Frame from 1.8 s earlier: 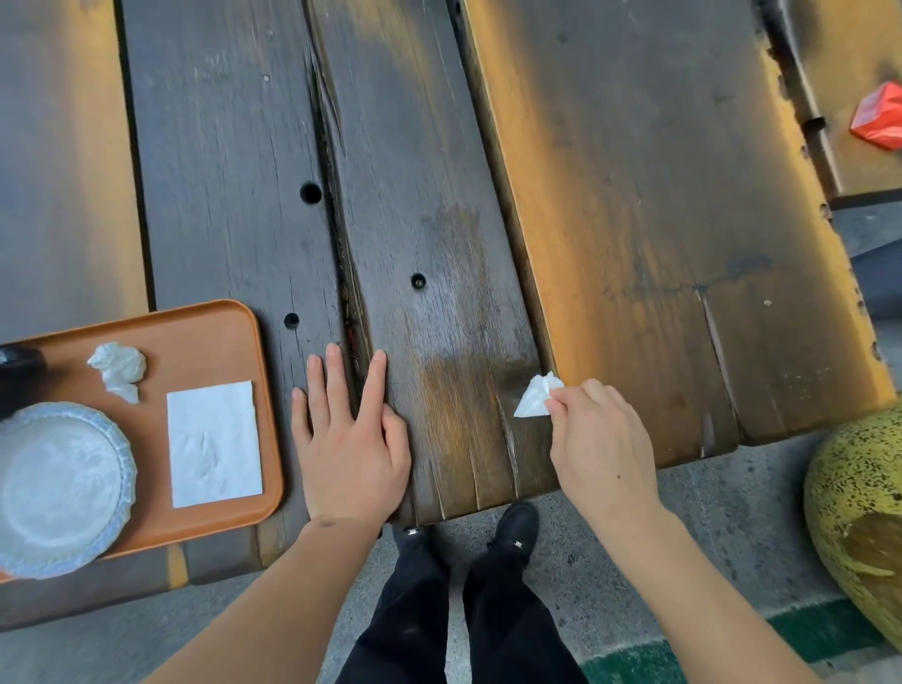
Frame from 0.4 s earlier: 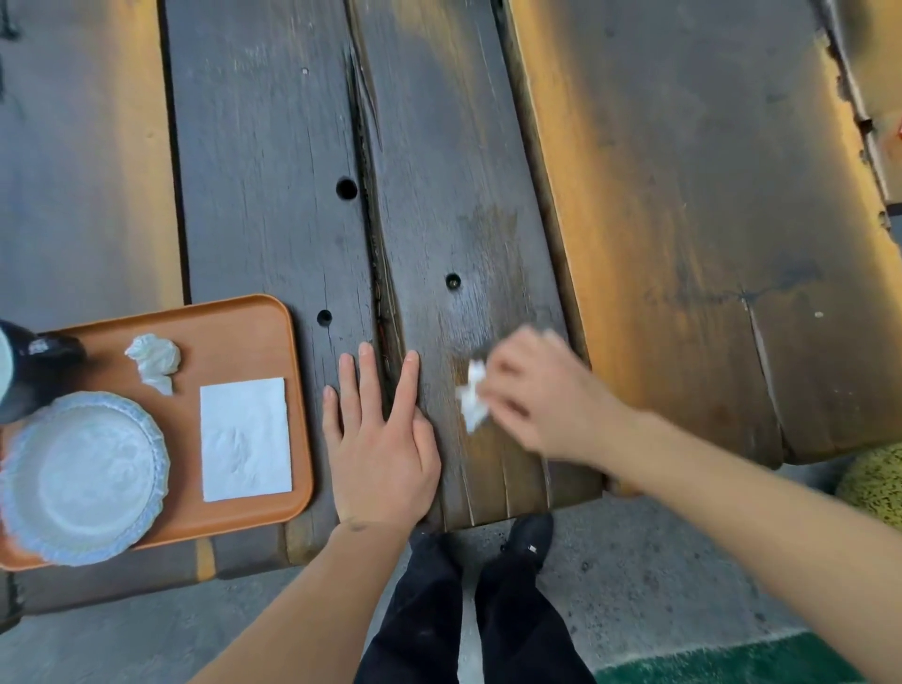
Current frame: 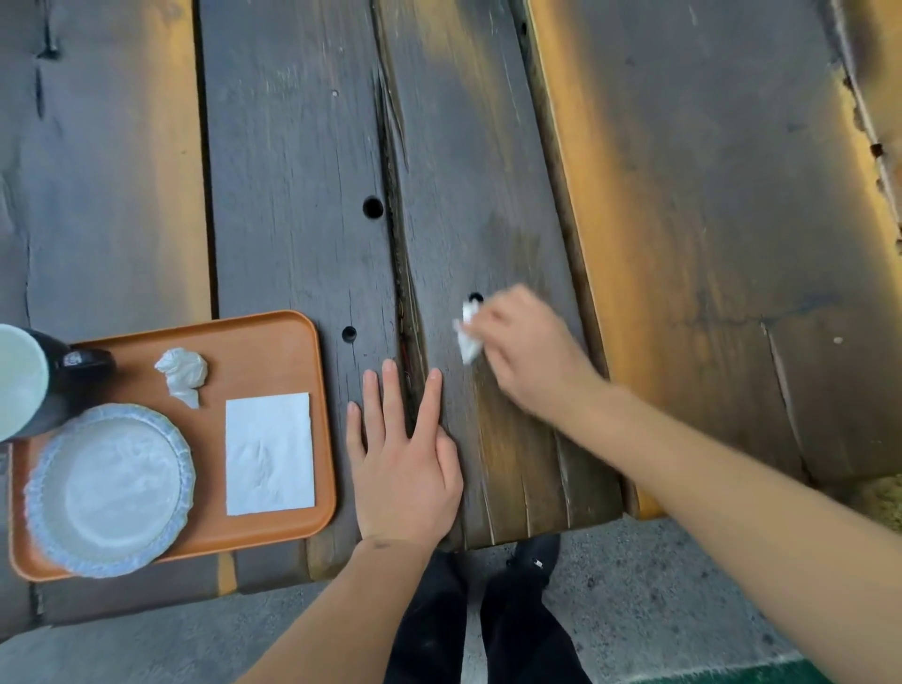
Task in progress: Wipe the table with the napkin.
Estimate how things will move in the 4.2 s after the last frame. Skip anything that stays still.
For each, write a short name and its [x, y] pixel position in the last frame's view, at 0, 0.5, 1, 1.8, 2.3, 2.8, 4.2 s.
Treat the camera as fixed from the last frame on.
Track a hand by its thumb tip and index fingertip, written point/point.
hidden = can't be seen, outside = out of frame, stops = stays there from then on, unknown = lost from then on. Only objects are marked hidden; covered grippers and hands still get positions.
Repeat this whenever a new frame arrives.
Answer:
crumpled white napkin: [469, 331] [535, 292] [563, 420] [534, 484] [381, 432] [250, 392] [252, 361]
left hand: [431, 430]/[425, 371] [429, 431]/[424, 372] [429, 432]/[424, 375] [440, 448]/[431, 382] [247, 341]/[266, 289] [147, 246]/[144, 199] [157, 206]/[153, 160]
right hand: [491, 339]/[475, 331] [563, 299]/[536, 292] [587, 445]/[565, 422] [557, 487]/[530, 451] [395, 433]/[388, 423] [252, 407]/[255, 390] [250, 525]/[268, 469]

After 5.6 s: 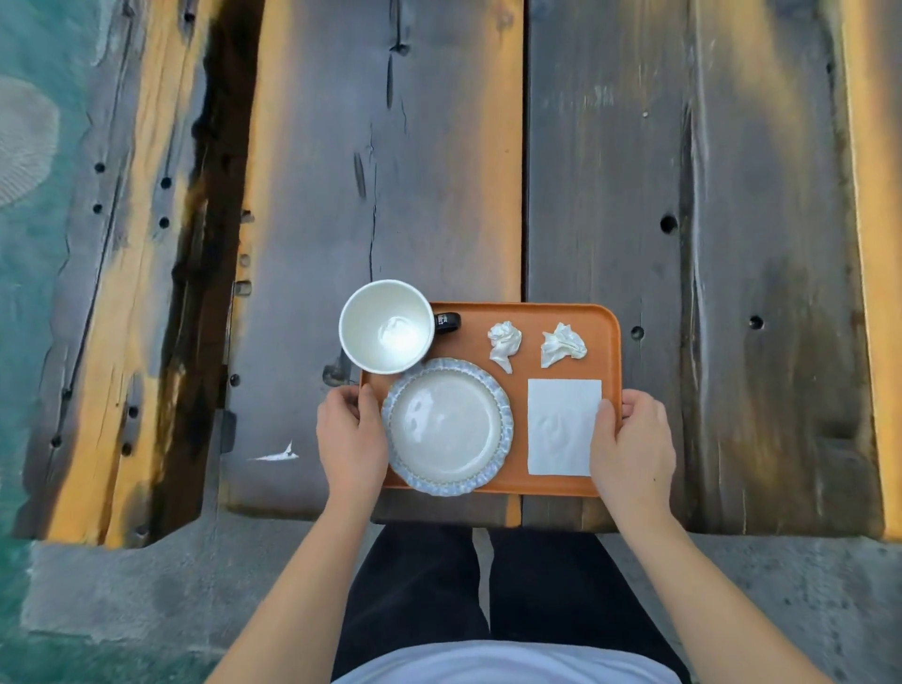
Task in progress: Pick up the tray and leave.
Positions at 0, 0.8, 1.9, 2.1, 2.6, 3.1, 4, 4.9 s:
crumpled white napkin: [562, 344] [562, 325] [606, 147] [537, 132] [240, 251] outside hidden hidden
orange tray with dishes: [492, 398] [481, 396] [483, 371] [440, 420] [237, 657] outside hidden outside
left hand: [362, 388]/[369, 399] [362, 379]/[375, 355] [168, 479]/[197, 382] [70, 617]/[89, 502] outside outside unknown
right hand: [607, 399]/[613, 402] [609, 366]/[601, 376] [722, 241]/[692, 238] [699, 212]/[656, 221] [558, 262]/[491, 295] outside outside outside

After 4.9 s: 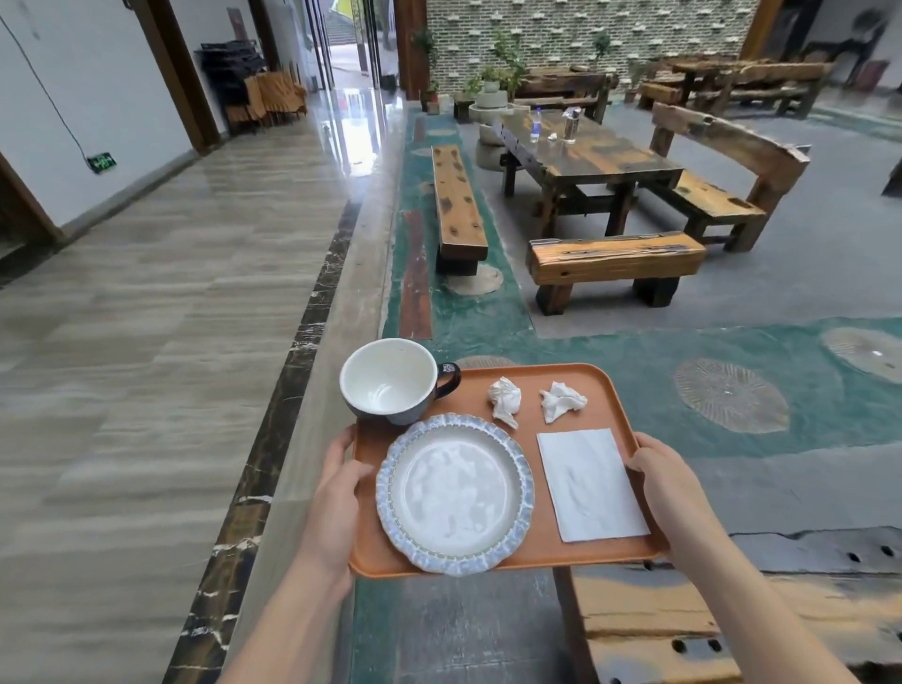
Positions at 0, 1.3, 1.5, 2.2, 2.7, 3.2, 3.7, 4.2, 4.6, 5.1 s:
crumpled white napkin: [561, 401] [520, 180] [518, 167] [515, 133] [541, 120] [543, 109] [541, 100] [548, 93] [557, 87] [559, 89]
orange tray with dishes: [502, 471] [492, 210] [492, 194] [492, 151] [520, 135] [525, 122] [524, 112] [535, 104] [545, 97] [544, 95]
left hand: [375, 465]/[374, 424] [436, 205]/[435, 190] [442, 189]/[441, 175] [455, 146]/[457, 132] [488, 132]/[490, 118] [498, 118]/[500, 110] [499, 108]/[499, 103] [511, 101]/[509, 95] [523, 94]/[524, 86] [524, 94]/[528, 84]
right hand: [631, 463]/[599, 452] [548, 205]/[537, 206] [544, 190]/[535, 192] [532, 151]/[525, 152] [555, 135]/[550, 135] [555, 120]/[551, 121] [552, 111]/[547, 111] [559, 102]/[557, 104] [568, 99]/[564, 100] [565, 96]/[562, 97]

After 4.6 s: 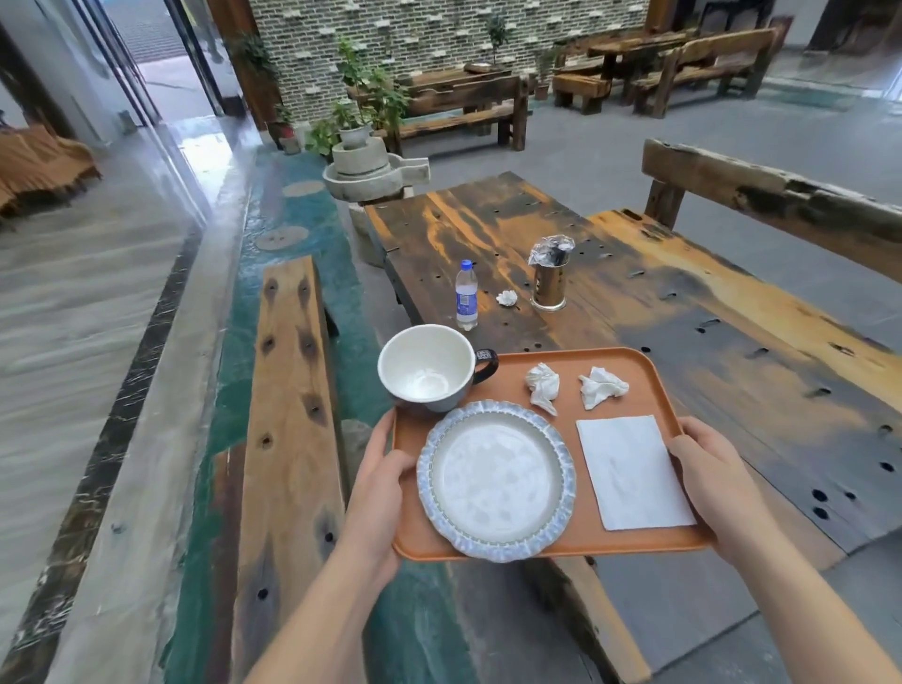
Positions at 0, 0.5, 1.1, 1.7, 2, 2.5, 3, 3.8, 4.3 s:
crumpled white napkin: [602, 386] [571, 314] [648, 304] [712, 321] [712, 325] [675, 384] [632, 441] [622, 443] [622, 443]
orange tray with dishes: [545, 453] [512, 352] [576, 318] [630, 308] [629, 306] [607, 363] [582, 416] [576, 426] [575, 422]
left hand: [419, 458]/[418, 406] [422, 333]/[431, 298] [504, 283]/[520, 263] [582, 264]/[602, 246] [593, 255]/[608, 245] [567, 317]/[577, 303] [549, 366]/[556, 366] [539, 378]/[544, 379] [543, 374]/[544, 384]
right hand: [669, 438]/[645, 439] [613, 361]/[597, 356] [671, 345]/[654, 332] [711, 358]/[696, 351] [702, 351]/[688, 346] [671, 408]/[663, 404] [621, 474]/[618, 468] [618, 479]/[627, 483] [619, 473]/[635, 478]

